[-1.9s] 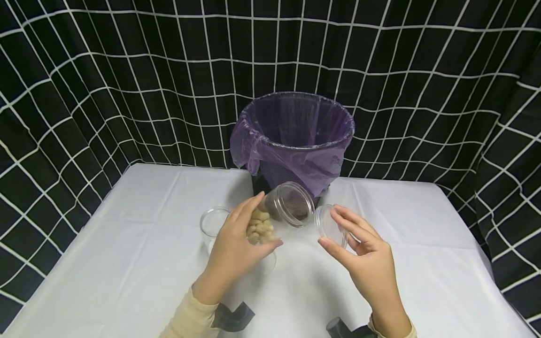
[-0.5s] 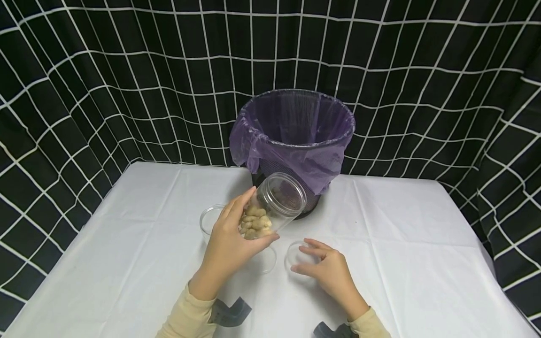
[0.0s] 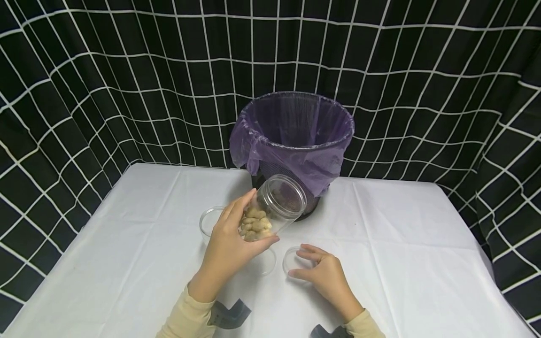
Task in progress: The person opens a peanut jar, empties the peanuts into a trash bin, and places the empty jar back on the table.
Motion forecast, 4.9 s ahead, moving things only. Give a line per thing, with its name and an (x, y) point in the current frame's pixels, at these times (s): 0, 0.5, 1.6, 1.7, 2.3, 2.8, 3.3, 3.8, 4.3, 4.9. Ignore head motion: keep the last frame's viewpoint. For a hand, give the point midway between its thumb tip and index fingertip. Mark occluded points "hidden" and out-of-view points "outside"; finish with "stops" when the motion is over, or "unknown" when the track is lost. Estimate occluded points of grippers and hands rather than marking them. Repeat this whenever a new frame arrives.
clear plastic peanut jar: (272, 208) (274, 210) (276, 212) (276, 212) (251, 184) (233, 136) (236, 103) (245, 88) (249, 86) (254, 87)
right hand: (302, 253) (302, 254) (303, 252) (305, 250) (350, 195) (370, 133) (364, 109) (354, 107) (349, 115) (350, 119)

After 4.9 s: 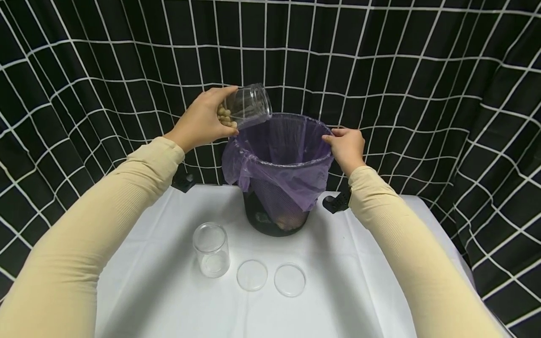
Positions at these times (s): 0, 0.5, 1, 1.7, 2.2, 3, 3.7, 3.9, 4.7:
clear plastic peanut jar: (244, 108) (248, 98) (247, 103) (252, 108) (254, 104) (260, 112) (265, 117) (264, 103) (263, 103)
left hand: (253, 115) (256, 111) (256, 113) (261, 112) (263, 114) (269, 115) (272, 119) (270, 115) (269, 112)

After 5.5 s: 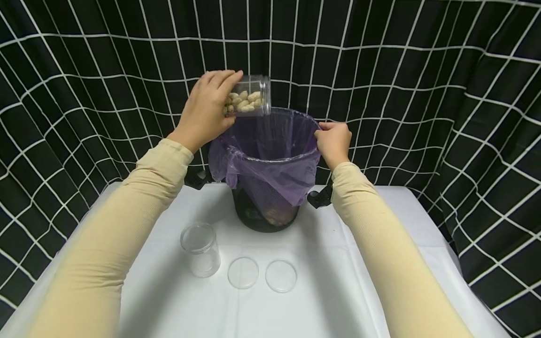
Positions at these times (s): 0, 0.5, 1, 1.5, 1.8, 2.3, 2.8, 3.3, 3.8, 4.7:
clear plastic peanut jar: (245, 96) (249, 106) (249, 110) (249, 92) (251, 108) (254, 98) (249, 103) (243, 87) (246, 105) (251, 111)

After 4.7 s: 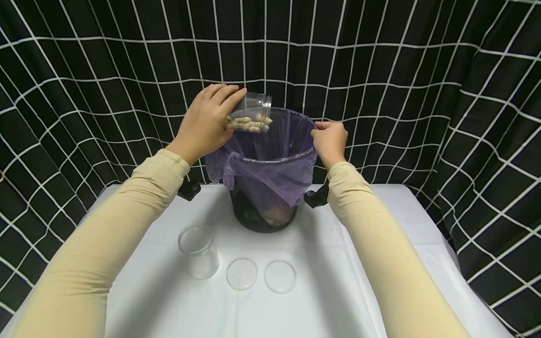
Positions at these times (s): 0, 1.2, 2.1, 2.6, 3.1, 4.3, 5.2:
clear plastic peanut jar: (246, 112) (235, 92) (243, 111) (245, 106) (243, 105) (254, 114) (250, 101)
left hand: (253, 111) (244, 101) (247, 107) (249, 105) (248, 109) (257, 111) (253, 100)

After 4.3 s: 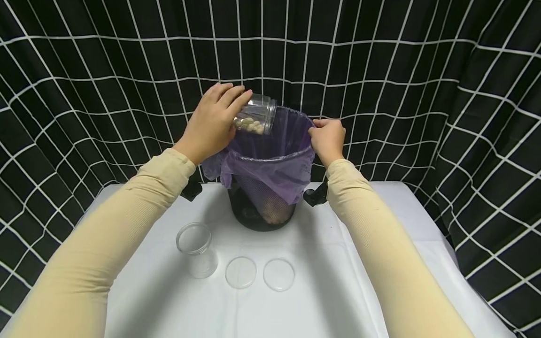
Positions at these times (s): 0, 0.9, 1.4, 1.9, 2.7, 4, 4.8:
clear plastic peanut jar: (251, 113) (247, 99) (247, 101) (247, 104) (247, 108) (246, 100) (250, 112)
left hand: (254, 110) (250, 99) (249, 101) unknown

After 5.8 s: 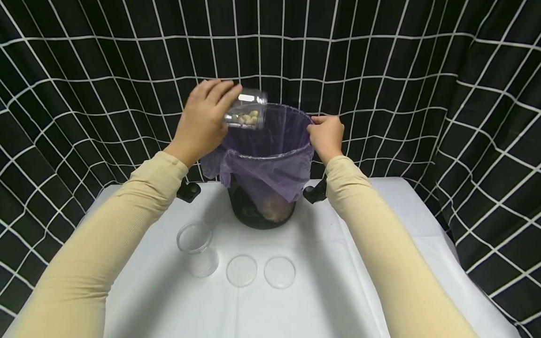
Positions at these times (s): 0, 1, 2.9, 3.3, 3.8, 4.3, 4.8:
clear plastic peanut jar: (243, 108) hidden hidden (250, 112) (249, 114) stops

